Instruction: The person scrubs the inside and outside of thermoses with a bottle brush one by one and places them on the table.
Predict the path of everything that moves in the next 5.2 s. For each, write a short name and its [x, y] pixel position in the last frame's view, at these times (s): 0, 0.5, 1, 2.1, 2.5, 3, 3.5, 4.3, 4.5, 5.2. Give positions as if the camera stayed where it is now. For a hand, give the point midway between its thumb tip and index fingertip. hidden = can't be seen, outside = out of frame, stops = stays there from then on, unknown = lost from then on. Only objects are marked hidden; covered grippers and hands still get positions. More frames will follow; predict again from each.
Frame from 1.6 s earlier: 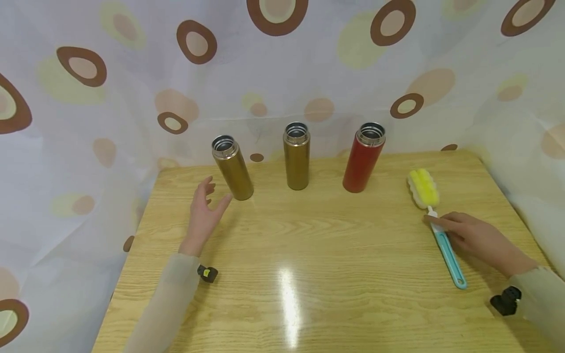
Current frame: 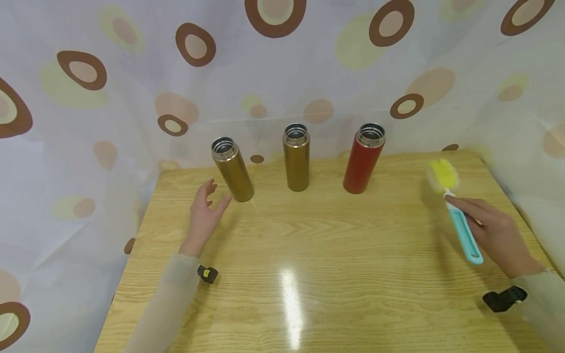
yellow sponge bottle brush with blue handle: [454, 207] [472, 201] [475, 197] [467, 190] [465, 190] [463, 189] [458, 188] [445, 186] [442, 186] [435, 186]
gold thermos: [234, 172] [234, 172] [234, 172] [233, 172] [234, 172] [239, 178] [248, 186] [278, 201] [284, 203] [306, 212]
left hand: [231, 187] [234, 178] [240, 172] [244, 168] [245, 169] [249, 173] [260, 181] [288, 197] [295, 200] [315, 208]
right hand: [454, 206] [463, 197] [464, 195] [461, 194] [460, 192] [459, 191] [456, 190] [443, 189] [441, 189] [434, 191]

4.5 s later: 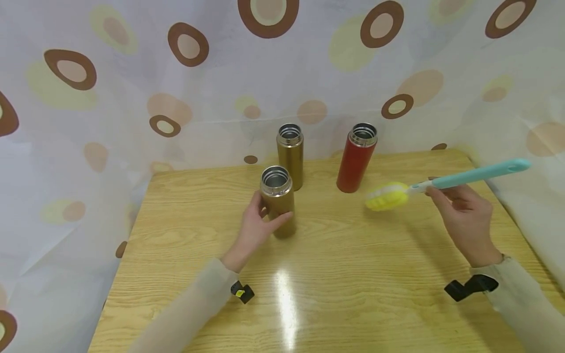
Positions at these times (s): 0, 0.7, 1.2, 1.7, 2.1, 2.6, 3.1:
yellow sponge bottle brush with blue handle: [433, 183] [426, 184] [426, 180] [428, 174] [438, 158] [437, 136] [400, 132]
gold thermos: [279, 203] [300, 211] [306, 213] stops
left hand: [289, 199] [310, 207] stops
right hand: [431, 187] [425, 188] [425, 182] [426, 172] [443, 155] [445, 131] [410, 127]

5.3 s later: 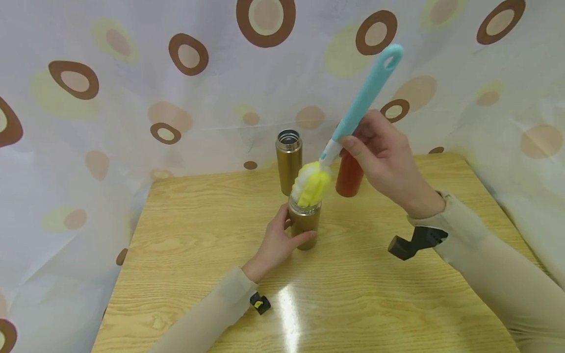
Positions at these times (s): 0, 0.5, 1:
right hand: [345, 136] [341, 140] [335, 141]

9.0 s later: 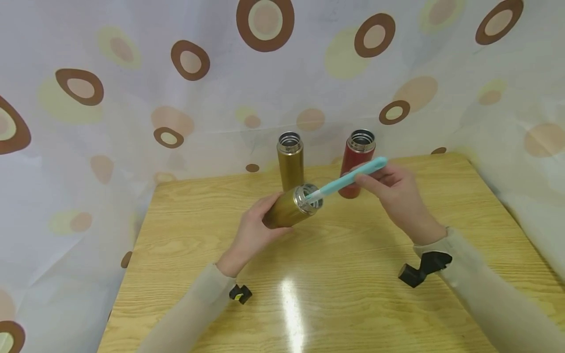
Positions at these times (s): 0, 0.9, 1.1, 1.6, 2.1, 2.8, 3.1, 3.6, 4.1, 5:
yellow sponge bottle brush with blue handle: [321, 191] [329, 186] [331, 185] [313, 197] [323, 192] [319, 193] [311, 201] [329, 188] [317, 197] [327, 190]
right hand: [357, 177] [369, 170] [371, 169] [349, 182] [362, 174] [356, 178] [344, 186] [367, 171] [353, 180] [365, 172]

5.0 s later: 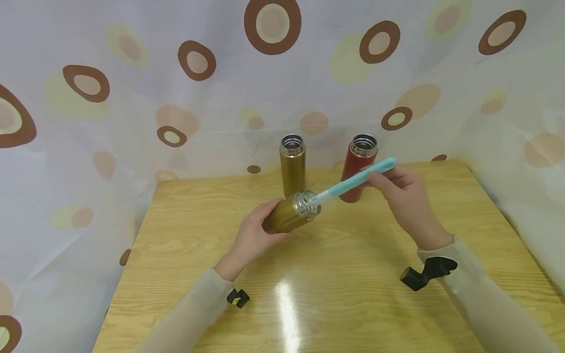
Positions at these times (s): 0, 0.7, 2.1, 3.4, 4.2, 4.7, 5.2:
yellow sponge bottle brush with blue handle: [329, 193] [317, 204] [315, 205] [315, 205] [330, 195] [316, 205] [329, 197]
right hand: [367, 176] [353, 191] [349, 193] [351, 192] [368, 179] [352, 190] [367, 182]

